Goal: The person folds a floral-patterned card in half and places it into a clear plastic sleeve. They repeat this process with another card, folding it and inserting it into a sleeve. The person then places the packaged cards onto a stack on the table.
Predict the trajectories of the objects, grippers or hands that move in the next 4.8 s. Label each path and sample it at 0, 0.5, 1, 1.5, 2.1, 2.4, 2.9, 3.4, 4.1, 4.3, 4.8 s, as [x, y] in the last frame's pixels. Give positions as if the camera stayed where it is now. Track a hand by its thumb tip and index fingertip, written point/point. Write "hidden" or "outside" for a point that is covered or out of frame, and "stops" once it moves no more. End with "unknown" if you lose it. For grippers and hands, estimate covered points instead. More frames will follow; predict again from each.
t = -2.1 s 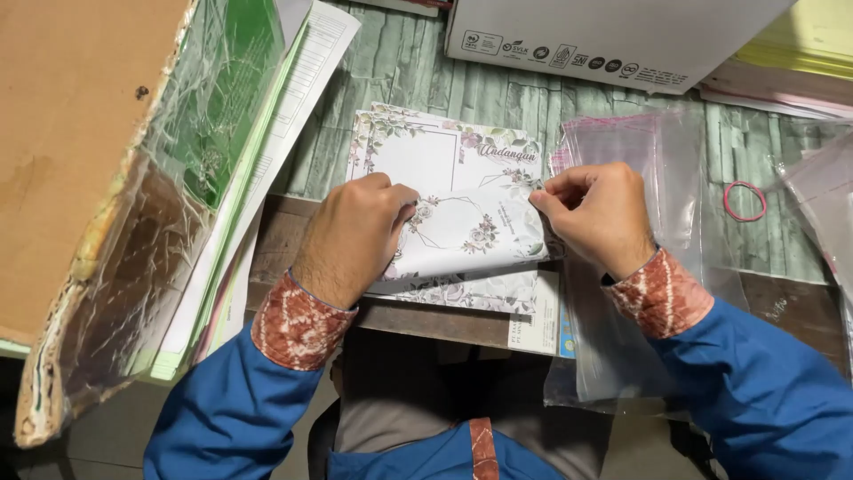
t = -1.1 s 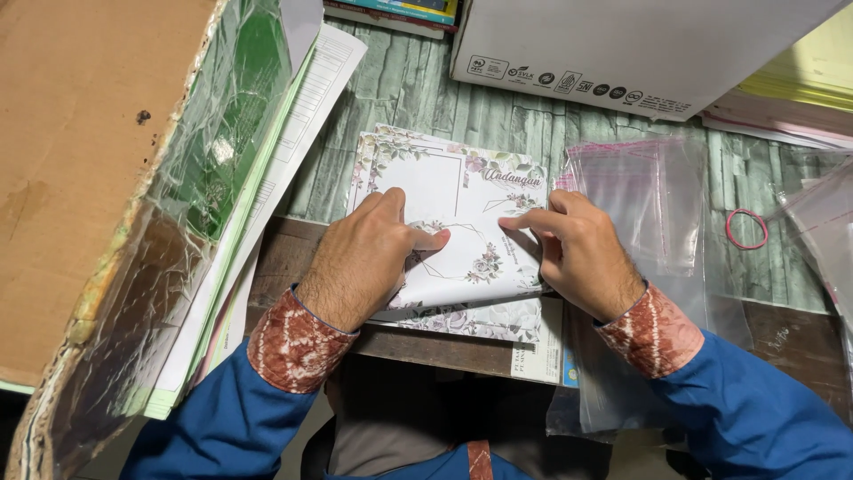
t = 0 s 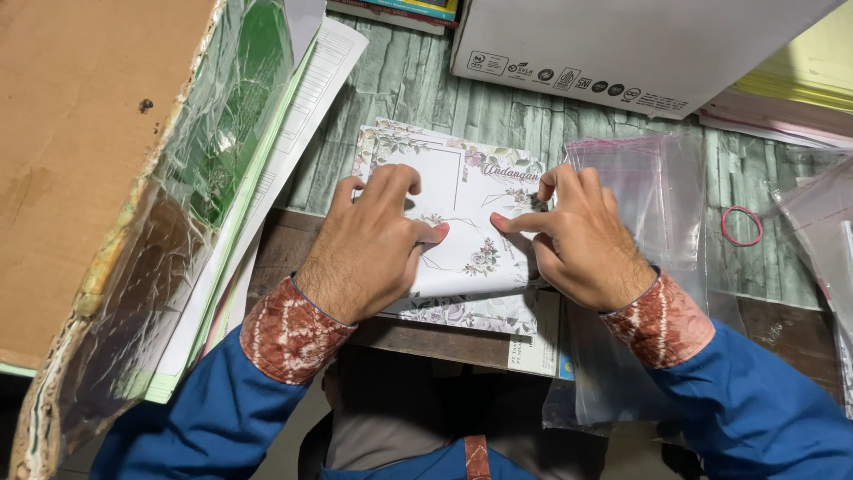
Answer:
folded floral invitation card: [464, 255] [476, 255] [479, 255] [479, 254] [471, 256] [467, 254] [480, 262] [474, 260] stops
left hand: [419, 243]/[429, 245] [471, 279]/[468, 219] [477, 279]/[479, 219] [474, 285]/[478, 232] [465, 260]/[466, 252] [457, 274]/[460, 268] [479, 255]/[472, 240] [474, 279]/[466, 240] [463, 294]/[468, 238] stops
right hand: [544, 234]/[507, 235] [508, 251]/[503, 248] [514, 245]/[504, 244] [509, 234]/[505, 242] [487, 252]/[498, 239] [489, 264]/[501, 240] [487, 264]/[501, 240] [487, 266]/[502, 245] [479, 295]/[511, 253] [485, 301]/[522, 258] [509, 294]/[531, 255]

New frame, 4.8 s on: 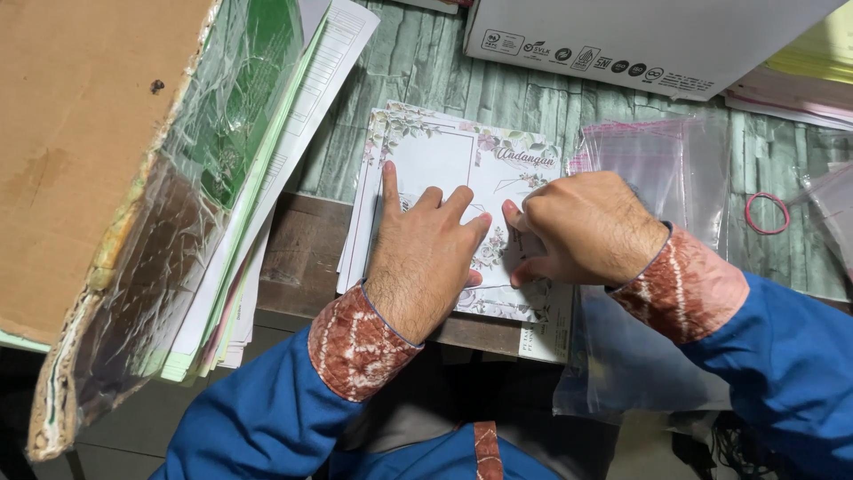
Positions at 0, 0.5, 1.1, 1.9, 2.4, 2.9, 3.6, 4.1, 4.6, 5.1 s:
left hand: [475, 279]/[481, 225] [478, 281]/[483, 227] [467, 287]/[471, 234] [454, 282]/[464, 237] [456, 296]/[460, 242] [385, 290]/[456, 253] [468, 286]/[452, 250] [488, 289]/[460, 239] [423, 299]/[453, 255] [461, 325]/[459, 251]
right hand: [522, 281]/[545, 242] [567, 263]/[552, 237] [525, 278]/[545, 233] [521, 285]/[547, 236] [515, 285]/[554, 237] [478, 285]/[554, 251] [485, 298]/[535, 235] [510, 292]/[558, 244] [532, 292]/[564, 241] [568, 280]/[559, 225]

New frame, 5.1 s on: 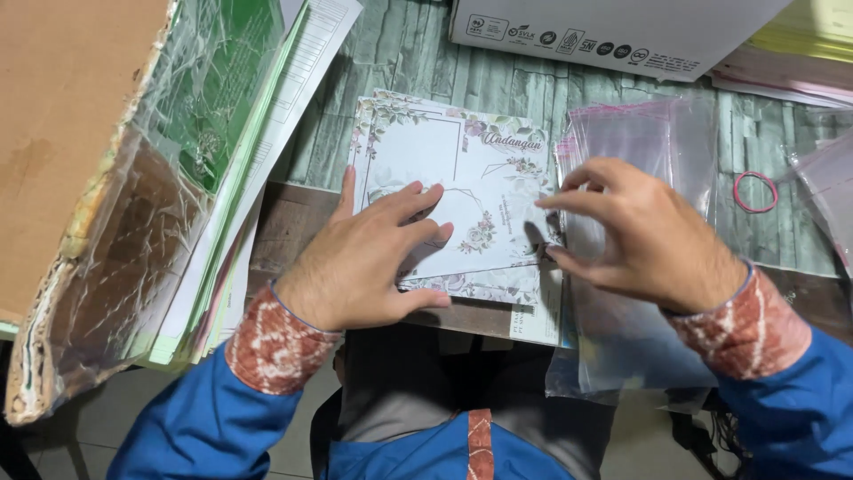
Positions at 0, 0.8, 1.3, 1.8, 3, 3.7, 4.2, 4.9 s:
folded floral invitation card: [456, 232] [471, 231] [444, 232] [583, 244] [756, 402] [826, 384] [755, 292] [728, 252]
clear plastic sleeve: hidden hidden hidden hidden [657, 241] [693, 246] [625, 178] [677, 274]
left hand: [449, 307]/[445, 235] [526, 246]/[510, 265] [477, 258]/[485, 251] [532, 290]/[541, 291] [710, 321]/[685, 279] [718, 219]/[718, 209] [588, 190]/[577, 152] [637, 367]/[687, 365]
right hand: [554, 260]/[543, 205] [552, 278]/[557, 270] [644, 253]/[653, 261] [638, 308]/[641, 326] [778, 409]/[772, 394] outside [807, 305]/[816, 251] [637, 289]/[621, 236]

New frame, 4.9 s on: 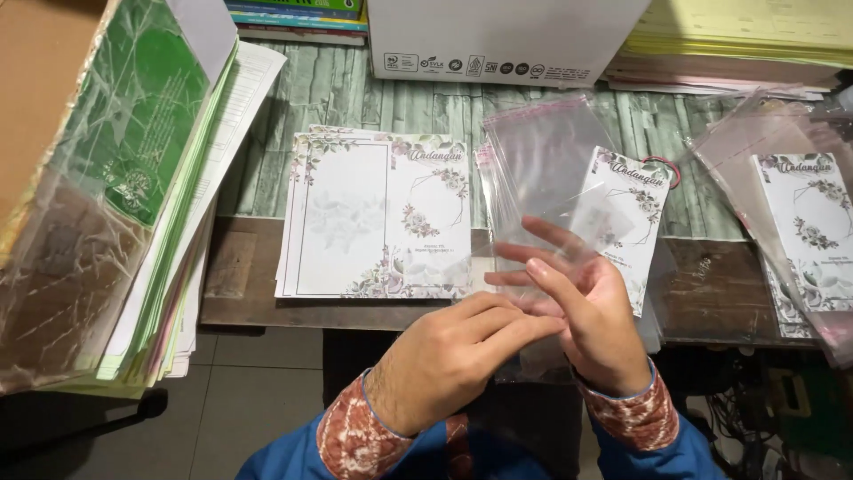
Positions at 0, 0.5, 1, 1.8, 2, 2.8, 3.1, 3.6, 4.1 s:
folded floral invitation card: [617, 227] [617, 227] [617, 227] [617, 227] [617, 227] [617, 227] [617, 227] [609, 228] [659, 229]
clear plastic sleeve: [553, 247] [536, 257] [490, 287] [572, 245] [592, 207] [579, 213] [569, 218] [557, 231] [420, 238]
left hand: [517, 327]/[557, 319] [477, 273]/[481, 253] [382, 248]/[369, 238] [489, 329]/[488, 276] [615, 355]/[576, 275] [630, 310]/[602, 244] [621, 313]/[598, 251] [578, 293]/[583, 299] [356, 262]/[356, 235]
right hand: [530, 266]/[521, 224] [550, 276]/[569, 228] [597, 272]/[592, 255] [646, 145]/[628, 139] [609, 64]/[600, 79] [659, 49]/[644, 29] [685, 211]/[682, 199] [651, 184]/[663, 187] [733, 216]/[740, 200]

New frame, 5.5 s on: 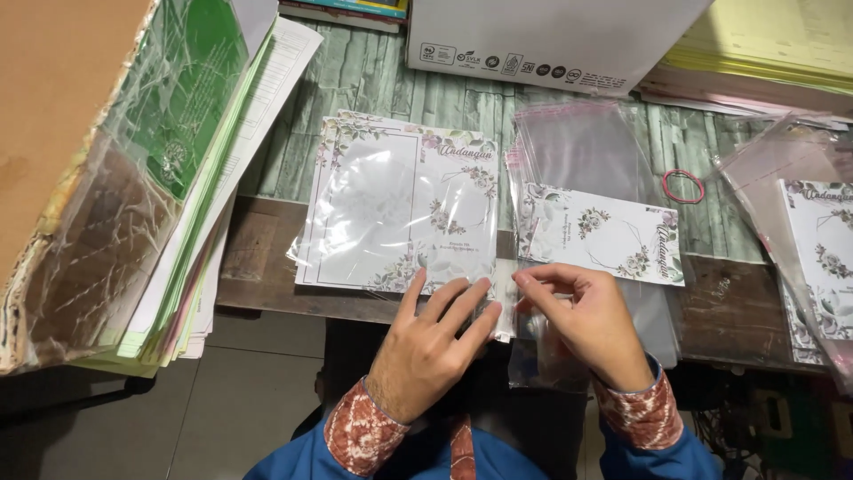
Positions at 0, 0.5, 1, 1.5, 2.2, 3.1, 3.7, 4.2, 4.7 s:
clear plastic sleeve: [407, 247] [410, 257] [438, 250] [470, 241] [488, 194] [457, 205] [443, 211] [473, 212] [495, 242]
pink rubber band: [682, 187] [682, 187] [682, 187] [682, 187] [676, 184] [595, 235] [284, 201] stops
left hand: [489, 320]/[495, 308] [466, 342]/[480, 326] [505, 319]/[484, 280] [498, 291]/[501, 278] [536, 273]/[526, 243] [492, 271]/[496, 241] [492, 285]/[485, 251] [489, 285]/[496, 284] [536, 332]/[524, 273]
right hand: [518, 279]/[514, 282] [514, 294]/[499, 293] [521, 297]/[496, 290] [520, 303]/[509, 298] [678, 197]/[676, 184] [594, 226]/[592, 218] [593, 207]/[580, 180] [635, 240]/[642, 217] [560, 278]/[583, 241]

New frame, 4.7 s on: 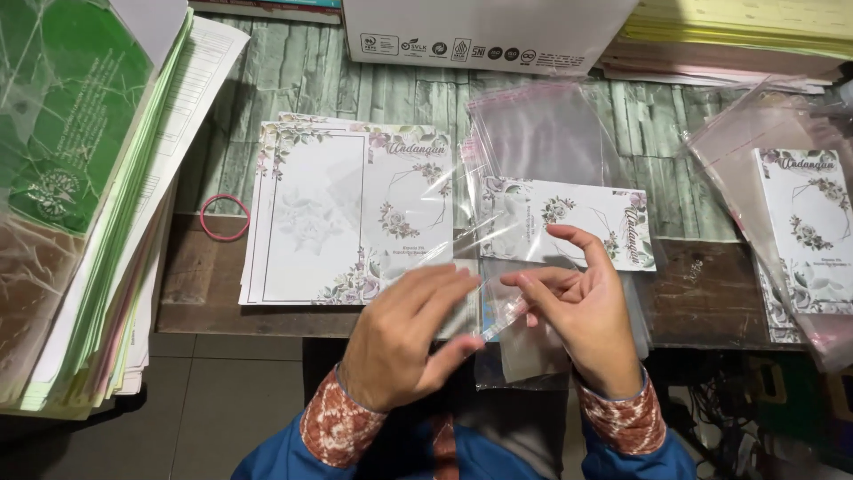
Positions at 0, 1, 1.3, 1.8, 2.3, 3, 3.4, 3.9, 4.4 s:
clear plastic sleeve: [446, 247] [497, 287] [518, 284] [520, 330] [506, 332] [498, 355] [500, 359] [550, 342] [577, 303]
left hand: [484, 346]/[476, 279] [521, 341]/[527, 310] [480, 289]/[494, 279] [485, 323]/[460, 277] [493, 338]/[461, 271] [482, 343]/[481, 269] [470, 336]/[479, 260] [483, 357]/[433, 245] [499, 354]/[466, 273]
right hand: [520, 278]/[545, 236] [563, 292]/[557, 290] [616, 306]/[597, 236] [563, 301]/[594, 244] [549, 308]/[551, 303] [530, 331]/[529, 329] [524, 335]/[523, 342] [634, 320]/[623, 311] [683, 342]/[676, 326]

